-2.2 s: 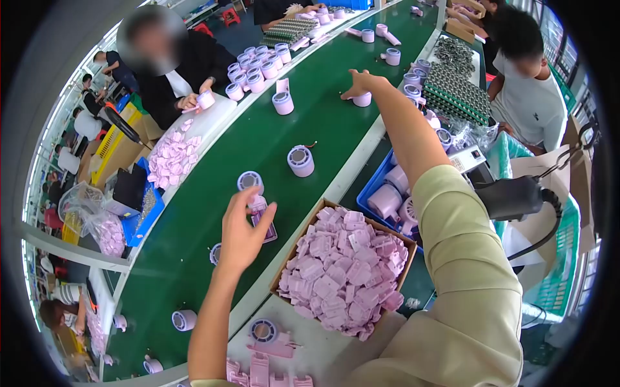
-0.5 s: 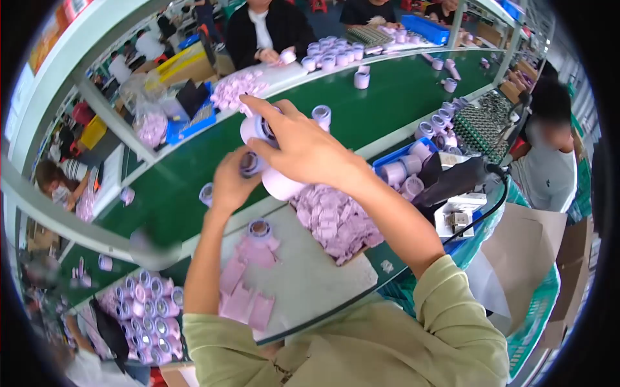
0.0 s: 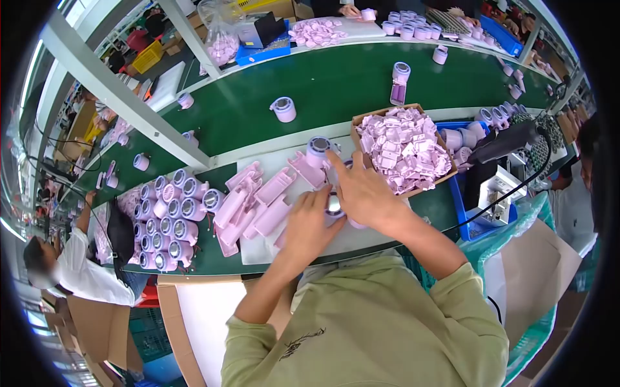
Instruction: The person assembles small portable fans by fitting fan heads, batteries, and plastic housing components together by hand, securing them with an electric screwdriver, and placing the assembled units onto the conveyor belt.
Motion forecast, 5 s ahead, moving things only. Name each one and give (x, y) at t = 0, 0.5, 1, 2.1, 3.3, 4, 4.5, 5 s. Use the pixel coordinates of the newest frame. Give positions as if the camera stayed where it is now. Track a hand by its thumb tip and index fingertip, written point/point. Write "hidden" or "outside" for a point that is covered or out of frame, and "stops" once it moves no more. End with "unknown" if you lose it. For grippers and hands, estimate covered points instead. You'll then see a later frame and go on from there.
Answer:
lilac fan head: (354, 92) (354, 133) (352, 167) stops
lilac fan head: (357, 219) (365, 200) stops
lilac fan head: (284, 109) (284, 109) (286, 109) (401, 241) (356, 181) (361, 189) (337, 215) (316, 196)
pink handle shell: (283, 237) (300, 230) (298, 233) (363, 276) (366, 248) (365, 247) (358, 254) (352, 244)
small pink plastic cover: hidden hidden hidden hidden (369, 198) (371, 213) (373, 227) (352, 221)
left hand: (340, 219)/(329, 188) (300, 241)/(292, 223) (308, 245)/(300, 233) (391, 260)/(391, 266) (368, 218)/(374, 197) (369, 229)/(378, 201) (374, 221)/(378, 200) (351, 199)/(364, 202)
right hand: (347, 189)/(340, 152) (326, 151)/(327, 121) (291, 117)/(290, 109) (413, 255)/(397, 225) (384, 214)/(385, 203) (390, 222)/(388, 204) (382, 230)/(376, 222) (399, 214)/(405, 192)

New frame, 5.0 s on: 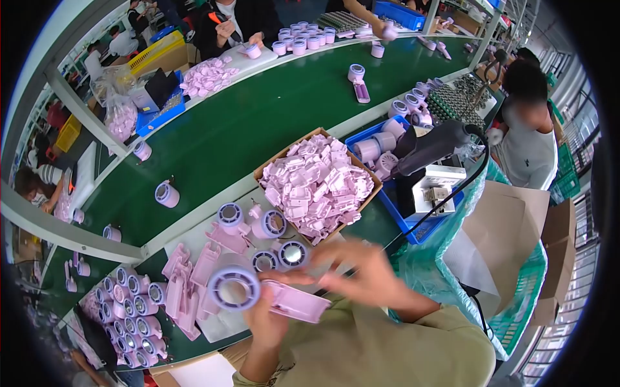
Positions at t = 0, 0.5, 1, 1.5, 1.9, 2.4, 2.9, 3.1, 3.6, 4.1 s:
lilac fan head: (233, 284) (228, 268) (265, 273) (350, 261) (378, 246) (367, 248) (365, 248) (366, 247) (355, 239) (190, 142)
pink handle shell: (294, 302) (268, 317) (295, 319) (355, 312) (382, 294) (374, 296) (374, 295) (374, 295) (365, 291) hidden
black electric screwdriver: (430, 147) (430, 147) (498, 223) (494, 193) (467, 264) (439, 279) (430, 279) (429, 279) (445, 264) (494, 211)
small pink plastic cover: (276, 299) (255, 299) (300, 301) (343, 299) (373, 277) (369, 279) (368, 282) (369, 282) hidden hidden
left hand: (263, 286)/(280, 278) (248, 286)/(259, 287) (276, 293)/(289, 296) (342, 284)/(353, 289) (375, 262)/(390, 265) (372, 262)/(385, 263) (373, 263)/(383, 265) (373, 264)/(381, 268) (372, 260)/(376, 259) (206, 144)/(177, 146)
right hand: (320, 277)/(320, 251) (405, 159)/(467, 148) (494, 196)/(496, 189) (477, 177)/(480, 178) (509, 260)/(499, 246) (475, 280)/(465, 265) (470, 283)/(461, 270) (468, 283)/(458, 273) (500, 261)/(491, 238) (468, 206)/(471, 196)

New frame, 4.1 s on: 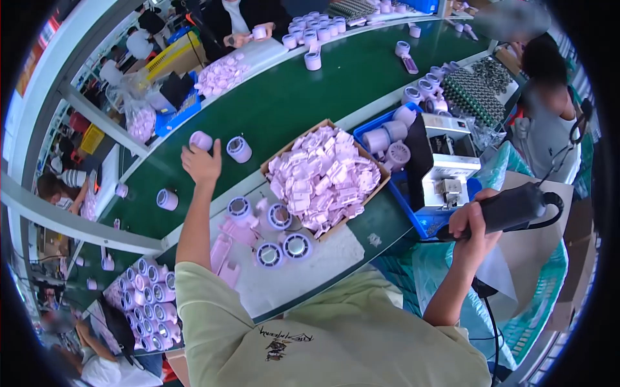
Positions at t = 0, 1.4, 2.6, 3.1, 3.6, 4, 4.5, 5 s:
lilac fan head: (201, 141) (278, 89) stops
lilac fan head: (238, 149) (325, 262) (323, 260) (271, 245) (270, 228) (274, 235) (281, 243) (277, 263)
pink handle shell: (229, 275) (230, 276) (290, 313) (264, 304) (293, 281) (283, 273) (294, 285) (300, 298)
black electric screwdriver: (499, 212) (389, 168) stops
small pink plastic cover: hidden hidden hidden hidden (270, 261) (274, 268) (281, 278) (278, 289)
left hand: (218, 142)/(190, 145) (230, 289)/(218, 275) (292, 299)/(310, 300) (227, 290)/(271, 268) (280, 273)/(277, 250) (286, 273)/(274, 248) (293, 283)/(288, 258) (265, 296)/(280, 262)
right hand: (474, 204)/(478, 192) (300, 295)/(288, 259) (282, 265)/(277, 256) (298, 201)/(280, 191) (282, 272)/(271, 258) (290, 278)/(279, 257) (286, 278)/(283, 263) (287, 295)/(280, 270)

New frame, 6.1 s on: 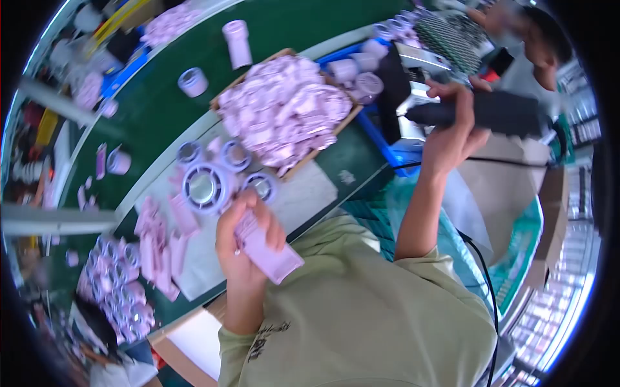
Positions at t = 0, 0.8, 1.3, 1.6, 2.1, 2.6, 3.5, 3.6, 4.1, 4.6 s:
lilac fan head: (206, 186) (310, 184) (308, 169) (308, 172) (296, 168) (162, 59) (185, 51) stops
lilac fan head: (192, 81) (192, 81) (192, 81) (192, 81) (192, 81) (192, 81) (271, 54) (272, 51) (218, 28) (264, 157)
pink handle shell: (268, 250) (319, 254) (330, 241) (332, 244) (326, 240) (154, 98) (200, 64) stops
handle shell with purple batteries: (101, 161) (101, 161) (101, 161) (101, 161) (101, 161) (101, 161) (64, 153) (56, 185) (196, 265) (238, 271)
black electric screwdriver: (481, 112) (507, 147) (421, 214) (414, 220) (409, 202) (458, 102) (314, 124) stops
small pink plastic cover: (248, 228) (312, 234) (324, 217) (325, 221) hidden hidden hidden hidden hidden hidden
left hand: (230, 205)/(252, 200) (313, 209)/(331, 216) (326, 192)/(342, 197) (328, 191)/(342, 201) (319, 191)/(332, 197) (168, 69)/(169, 77) (93, 143)/(95, 140) (85, 180)/(93, 171) (193, 247)/(220, 223) (259, 293)/(256, 235)
right hand: (460, 87)/(463, 74) (503, 125)/(503, 120) (476, 225)/(459, 195) (465, 233)/(447, 205) (486, 226)/(465, 170) (437, 108)/(454, 92) (237, 47)/(242, 40) (245, 40)/(248, 35) (187, 54)/(176, 32) (246, 228)/(189, 220)

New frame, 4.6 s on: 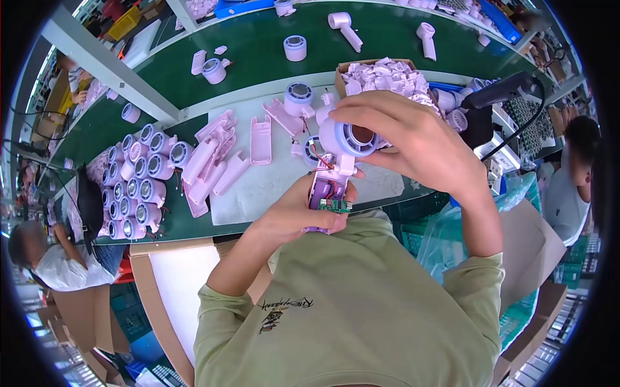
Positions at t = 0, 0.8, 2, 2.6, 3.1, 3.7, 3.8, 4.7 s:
lilac fan head: (350, 135) (344, 146) (319, 143) (323, 133) (338, 143) (345, 153) (345, 153) (339, 167)
small pink plastic cover: hidden hidden (377, 97) (348, 195) (344, 177) (344, 201) (342, 201) hidden
left hand: (342, 225)/(358, 175) (338, 228)/(354, 197) (331, 201)/(350, 157) (321, 194)/(347, 154) (327, 206)/(352, 182) (322, 219)/(342, 190) (321, 218)/(341, 190) (341, 202)/(340, 195)
right hand: (372, 156)/(346, 117) (351, 195)/(331, 177) (382, 105)/(371, 90) (357, 203)/(354, 189) (354, 184)/(350, 166) (356, 206)/(358, 195) (355, 207)/(358, 197) (356, 201)/(359, 189)

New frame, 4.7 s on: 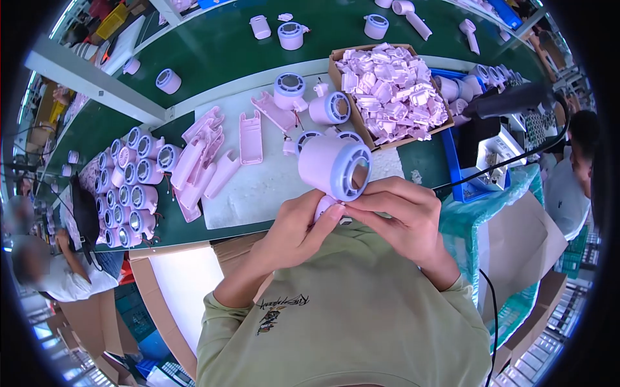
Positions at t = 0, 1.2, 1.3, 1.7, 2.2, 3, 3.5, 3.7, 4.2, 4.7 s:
lilac fan head: (335, 166) (320, 130) (325, 141) (332, 149) (332, 144) (338, 228) (392, 170) (397, 168) (396, 165) (401, 166)
handle shell with purple batteries: (327, 210) (339, 199) (348, 197) (351, 203) (349, 203) (386, 215) (409, 223) stops
black electric screwdriver: (508, 101) (508, 101) (508, 101) (508, 101) (508, 101) (534, 114) (566, 200) (561, 186) (561, 200) (558, 187)
small pink plastic cover: hidden (333, 169) (341, 173) (345, 179) hidden hidden hidden (403, 198) stops
left hand: (338, 210)/(337, 201) (334, 163)/(353, 161) (343, 167)/(361, 156) (353, 182)/(367, 159) (361, 162)/(373, 173) (384, 205)/(376, 200) (414, 205)/(413, 198) (417, 214)/(416, 199) (413, 223)/(415, 197) (417, 225)/(419, 199)
right hand: (355, 211)/(357, 199) (367, 185)/(369, 171) (365, 175)/(363, 160) (356, 188)/(347, 180) (355, 183)/(349, 177) (510, 99)/(517, 98) (557, 179)/(560, 175) (548, 166)/(548, 163) (554, 178)/(552, 174) (547, 166)/(546, 165)

